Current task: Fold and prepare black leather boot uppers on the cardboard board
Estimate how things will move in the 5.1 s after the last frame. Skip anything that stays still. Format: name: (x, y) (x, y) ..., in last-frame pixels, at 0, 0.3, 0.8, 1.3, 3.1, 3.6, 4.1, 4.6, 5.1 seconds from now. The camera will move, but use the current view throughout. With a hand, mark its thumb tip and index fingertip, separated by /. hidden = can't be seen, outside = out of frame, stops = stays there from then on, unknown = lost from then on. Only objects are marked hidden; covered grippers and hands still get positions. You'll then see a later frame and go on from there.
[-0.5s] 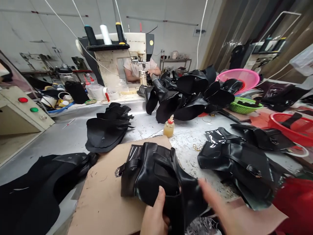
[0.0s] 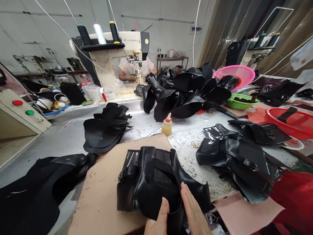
black leather boot upper with buckle: (159, 184) (162, 185) (162, 188) (161, 189) (158, 197) (156, 198) (152, 202) (160, 203) (162, 200)
left hand: (164, 197)/(165, 199) (169, 196)/(169, 194) (169, 192)/(173, 192) (167, 194)/(177, 214) unknown

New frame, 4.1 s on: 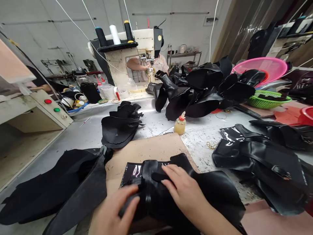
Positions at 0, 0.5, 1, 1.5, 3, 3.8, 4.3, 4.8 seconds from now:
black leather boot upper with buckle: (169, 199) (178, 201) (180, 198) (180, 198) (179, 198) (186, 201) (186, 204) (184, 206)
right hand: (168, 179)/(162, 169) (167, 176)/(167, 182) (169, 176)/(176, 189) (170, 178)/(172, 188) (173, 181)/(178, 188) (191, 175)/(190, 189) (192, 180)/(189, 192) (185, 182)/(181, 186)

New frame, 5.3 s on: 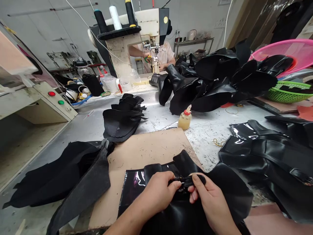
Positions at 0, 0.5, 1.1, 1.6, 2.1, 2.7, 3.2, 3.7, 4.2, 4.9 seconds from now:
black leather boot upper with buckle: (183, 201) (184, 201) (182, 203) (182, 204) (181, 203) (179, 203) (184, 198) (204, 142) (179, 161) (157, 177)
left hand: (178, 182)/(173, 189) (173, 190)/(176, 193) (173, 195)/(176, 195) (167, 192)/(169, 187) (173, 193)/(163, 194) (167, 184)/(161, 186) (159, 172)/(156, 166) (144, 143)/(150, 146) unknown
right hand: (192, 173)/(189, 180) (179, 181)/(174, 180) (181, 191)/(187, 194) (173, 191)/(170, 187) (172, 192)/(177, 189) (172, 189)/(175, 190) (206, 174)/(205, 158) (265, 174)/(238, 156) unknown

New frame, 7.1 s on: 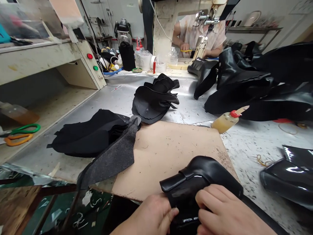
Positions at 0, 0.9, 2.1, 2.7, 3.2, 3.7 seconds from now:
black leather boot upper with buckle: (205, 189) (207, 191) (207, 190) (208, 188) (213, 188) (208, 190)
left hand: (178, 207)/(171, 228) (180, 221)/(176, 234) (181, 210)/(173, 227) (189, 223)/(196, 227) unknown
right hand: (194, 213)/(211, 233) (186, 213)/(207, 230) (187, 214)/(209, 228) (197, 208)/(207, 225) (236, 206)/(229, 222) (224, 198)/(224, 217)

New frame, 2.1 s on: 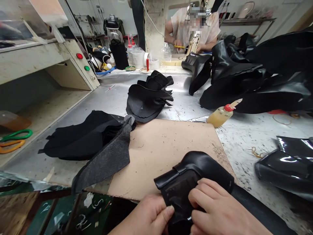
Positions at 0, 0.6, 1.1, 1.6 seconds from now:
left hand: (175, 208)/(167, 226) (183, 220)/(190, 223) unknown
right hand: (181, 212)/(202, 224) (191, 205)/(201, 221) (226, 202)/(221, 217) (216, 194)/(217, 212)

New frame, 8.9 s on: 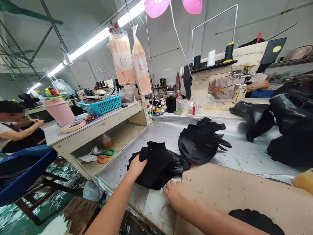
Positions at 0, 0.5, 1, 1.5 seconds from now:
translucent white sheet: (156, 202) (164, 208) (203, 195) (217, 180)
left hand: (146, 158)/(143, 156) (144, 160)/(142, 153) (182, 168)/(179, 167) (204, 154)/(200, 169)
right hand: (171, 198)/(166, 195) (182, 194)/(175, 195) (216, 196)/(211, 201) (238, 193)/(233, 200)

